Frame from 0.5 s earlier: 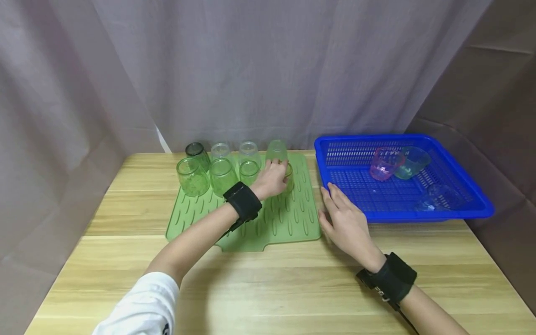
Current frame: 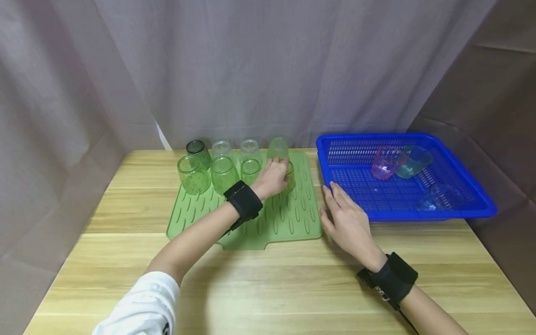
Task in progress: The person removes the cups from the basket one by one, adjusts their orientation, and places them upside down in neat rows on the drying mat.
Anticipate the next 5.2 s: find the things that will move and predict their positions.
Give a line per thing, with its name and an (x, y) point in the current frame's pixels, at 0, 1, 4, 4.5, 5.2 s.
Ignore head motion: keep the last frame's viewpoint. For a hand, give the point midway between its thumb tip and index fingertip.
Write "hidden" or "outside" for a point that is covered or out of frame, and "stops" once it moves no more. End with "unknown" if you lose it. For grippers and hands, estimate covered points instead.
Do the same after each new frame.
blue tinted glass: (440, 198) hidden (428, 194) (420, 194) (391, 176)
left hand: (296, 167) (283, 181) (242, 245) unknown
right hand: (331, 198) (330, 197) (435, 191) (430, 183) (409, 165)

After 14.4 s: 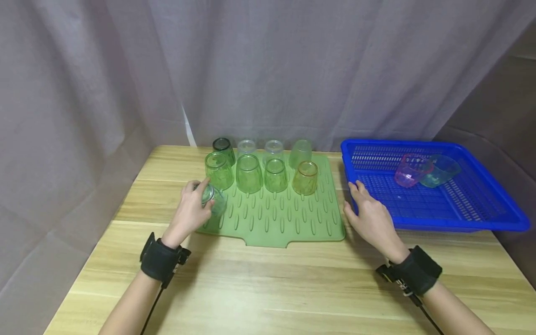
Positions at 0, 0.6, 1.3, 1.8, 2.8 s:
left hand: (221, 189) (224, 191) (220, 190) (217, 192) (255, 249)

